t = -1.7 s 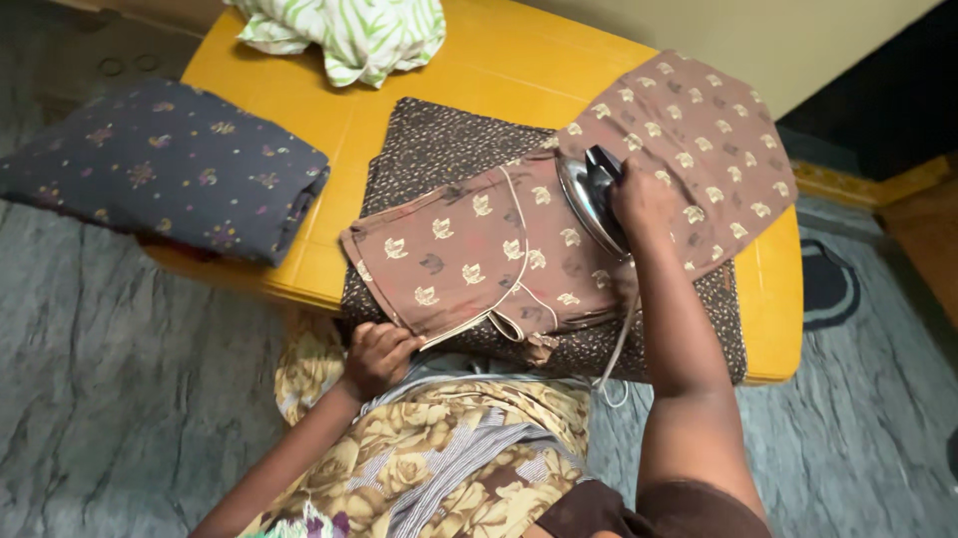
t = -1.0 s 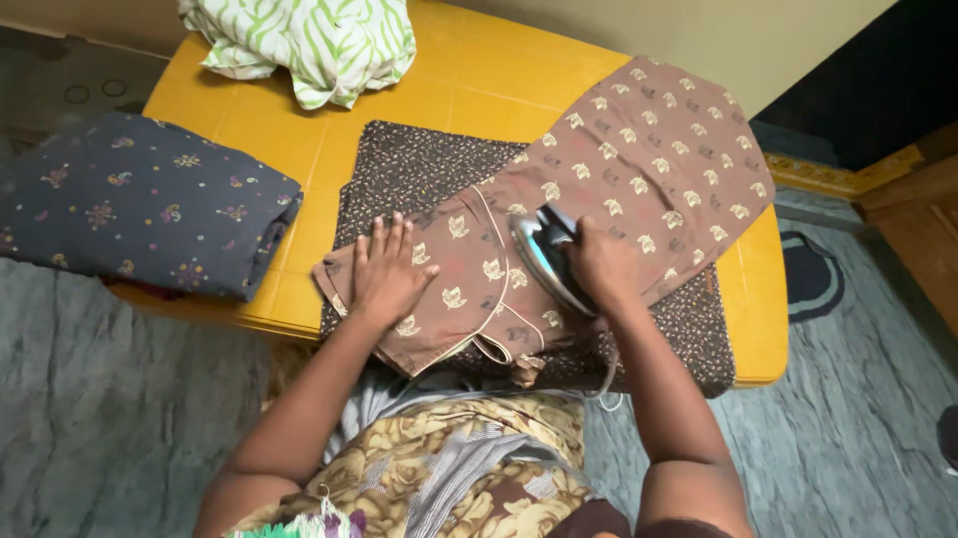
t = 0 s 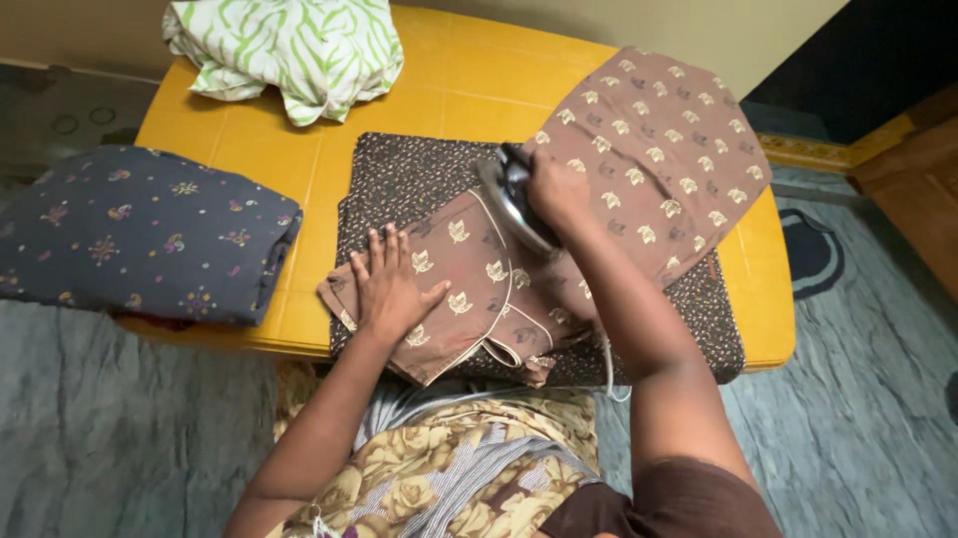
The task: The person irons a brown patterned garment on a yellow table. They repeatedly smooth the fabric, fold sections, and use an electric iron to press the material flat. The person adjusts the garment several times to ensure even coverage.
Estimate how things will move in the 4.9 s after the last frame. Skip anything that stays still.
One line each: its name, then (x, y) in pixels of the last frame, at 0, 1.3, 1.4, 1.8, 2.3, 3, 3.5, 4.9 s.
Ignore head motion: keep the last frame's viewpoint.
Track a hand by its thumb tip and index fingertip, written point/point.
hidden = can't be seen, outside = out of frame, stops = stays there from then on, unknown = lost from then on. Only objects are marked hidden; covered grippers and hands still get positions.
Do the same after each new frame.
electric iron: (518, 196) (578, 283) (587, 248) (604, 203) (559, 205) (566, 284) (677, 216) (543, 301)
right hand: (531, 171)/(541, 159) (594, 268)/(612, 259) (608, 235)/(623, 227) (618, 196)/(630, 184) (577, 190)/(587, 184) (588, 269)/(603, 264) (698, 208)/(711, 200) (566, 287)/(583, 278)

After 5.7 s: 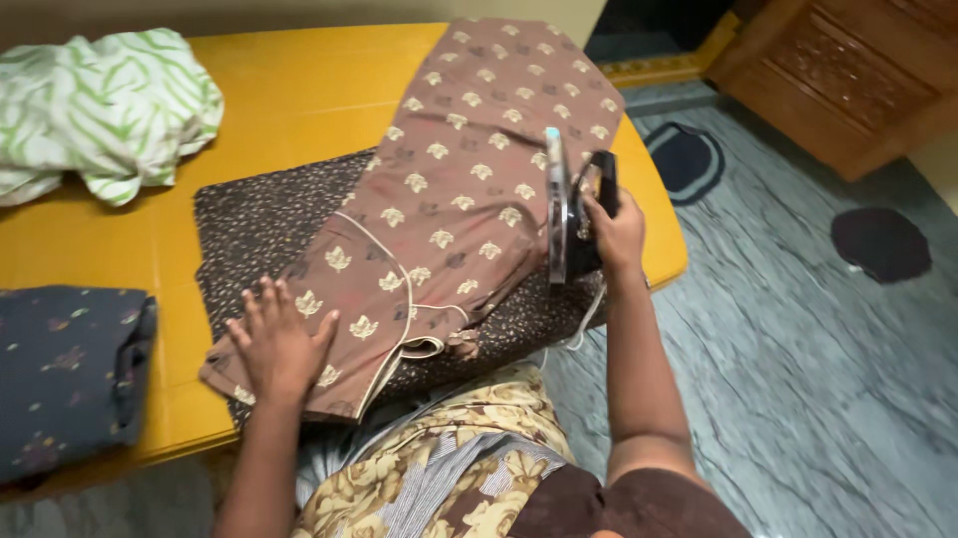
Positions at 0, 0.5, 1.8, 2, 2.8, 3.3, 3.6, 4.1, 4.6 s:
electric iron: (578, 209) (445, 252) (440, 233) (480, 176) (468, 194) (394, 235) (418, 158) (433, 276) (537, 202)
right hand: (587, 203)/(596, 205) (463, 254)/(467, 235) (462, 221)/(468, 213) (498, 165)/(503, 156) (485, 186)/(491, 171) (417, 222)/(429, 205) (442, 142)/(444, 133) (456, 260)/(472, 246) (550, 188)/(564, 176)

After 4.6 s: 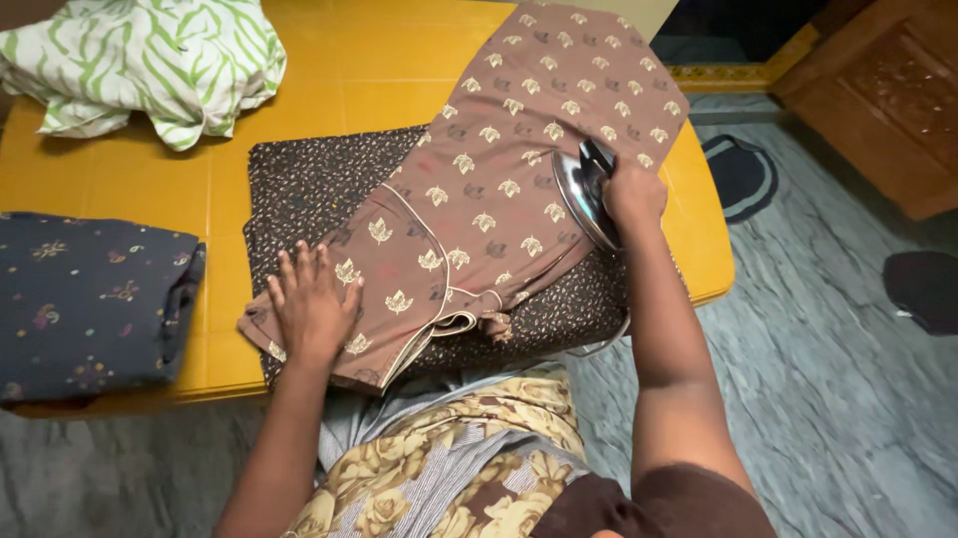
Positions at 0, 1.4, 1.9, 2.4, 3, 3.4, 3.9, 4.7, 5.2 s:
electric iron: (588, 191) (743, 232) (742, 250) (738, 230) stops
brown leaf-patterned garment: (494, 191) (494, 191) (494, 191) (494, 191) (494, 191) (494, 191) (494, 191) (521, 172) (571, 47)
left hand: (359, 280)/(319, 243) (356, 284)/(319, 250) (356, 283)/(320, 249) (359, 281)/(317, 244) (411, 194)/(380, 175) (423, 175)/(377, 141) (421, 178)/(393, 145) (488, 95)/(472, 92) unknown
right hand: (600, 177)/(617, 166) (739, 235)/(767, 236) (707, 263)/(734, 253) (707, 247)/(752, 233) (612, 271)/(622, 262) (576, 259)/(597, 227) (574, 257)/(598, 224) (628, 136)/(628, 130) outside

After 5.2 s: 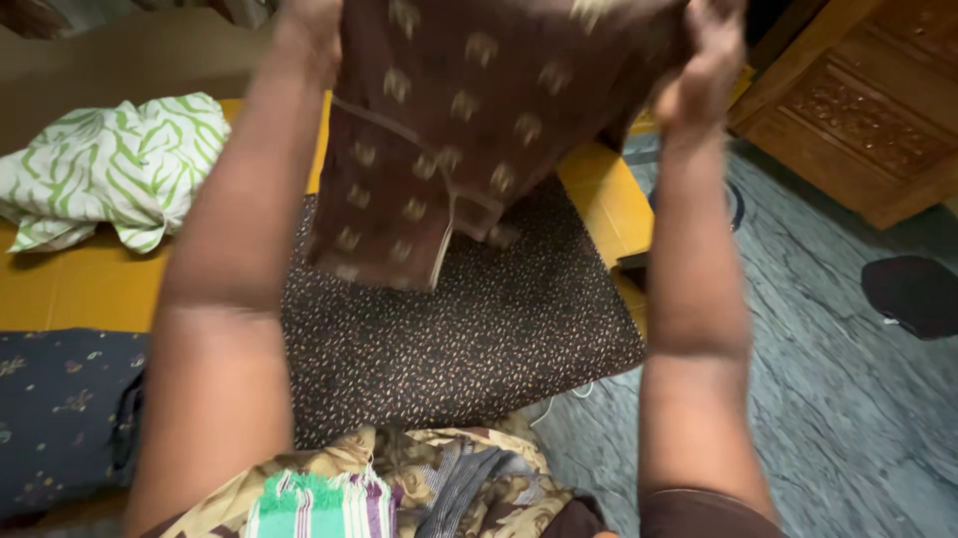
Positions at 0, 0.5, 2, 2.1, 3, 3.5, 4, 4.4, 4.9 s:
brown leaf-patterned garment: (472, 105) (383, 63) (400, 240) (397, 239) (364, 304) (389, 293) (421, 273) (421, 259) (429, 238)

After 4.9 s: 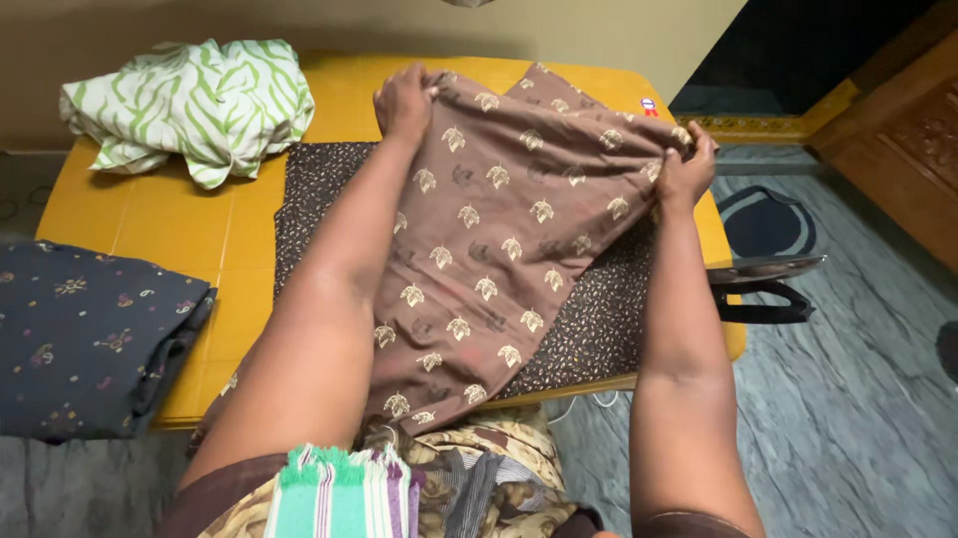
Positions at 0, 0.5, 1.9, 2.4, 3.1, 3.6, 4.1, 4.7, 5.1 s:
electric iron: (760, 290) (760, 290) (760, 290) (760, 290) (760, 290) (760, 290) (745, 262) (459, 335) (468, 285)
brown leaf-patterned garment: (479, 239) (467, 236) (439, 256) (438, 263) (452, 257) (442, 254) (441, 264) (423, 261) (423, 261)
left hand: (432, 97)/(421, 84) (419, 202)/(407, 161) (444, 427)/(433, 396) (439, 443)/(441, 431) (434, 377)/(436, 321) (440, 421)/(420, 398) (448, 434)/(434, 423) (400, 393)/(339, 337) (398, 414)/(325, 336)
right hand: (665, 147)/(696, 116) (518, 287)/(528, 239) (589, 219)/(620, 201) (615, 217)/(638, 197) (539, 199)/(551, 170) (678, 309)/(679, 331) (739, 274)/(763, 259) (518, 319)/(490, 286) (506, 268)/(477, 241)

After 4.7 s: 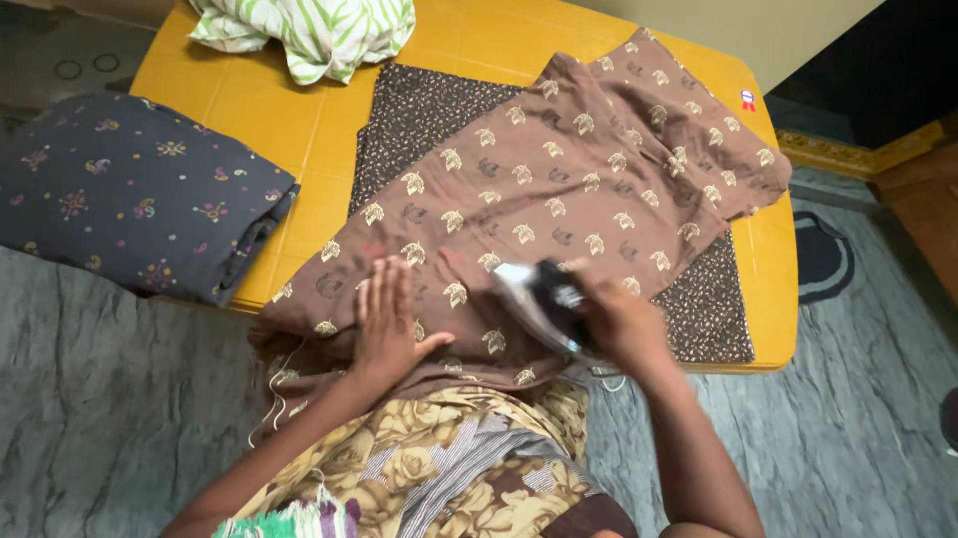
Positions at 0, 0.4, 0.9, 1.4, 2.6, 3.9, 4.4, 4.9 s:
electric iron: (545, 305) (556, 260) (588, 242) (507, 240) (553, 132) (472, 290) (654, 200) (513, 313)
brown leaf-patterned garment: (516, 224) (516, 224) (516, 224) (536, 194) (510, 200) (544, 209) (536, 219) (546, 213)
left hand: (452, 342)/(410, 273) (444, 360)/(397, 269) (414, 242)/(390, 201) (410, 148)/(397, 150) (411, 135)/(395, 141) (415, 161)/(407, 157) stops
right hand: (589, 304)/(574, 266) (586, 252)/(565, 218) (619, 226)/(615, 191) (533, 230)/(522, 193) (574, 112)/(573, 76) (513, 279)/(490, 238) (674, 186)/(682, 150) (549, 331)/(532, 282)

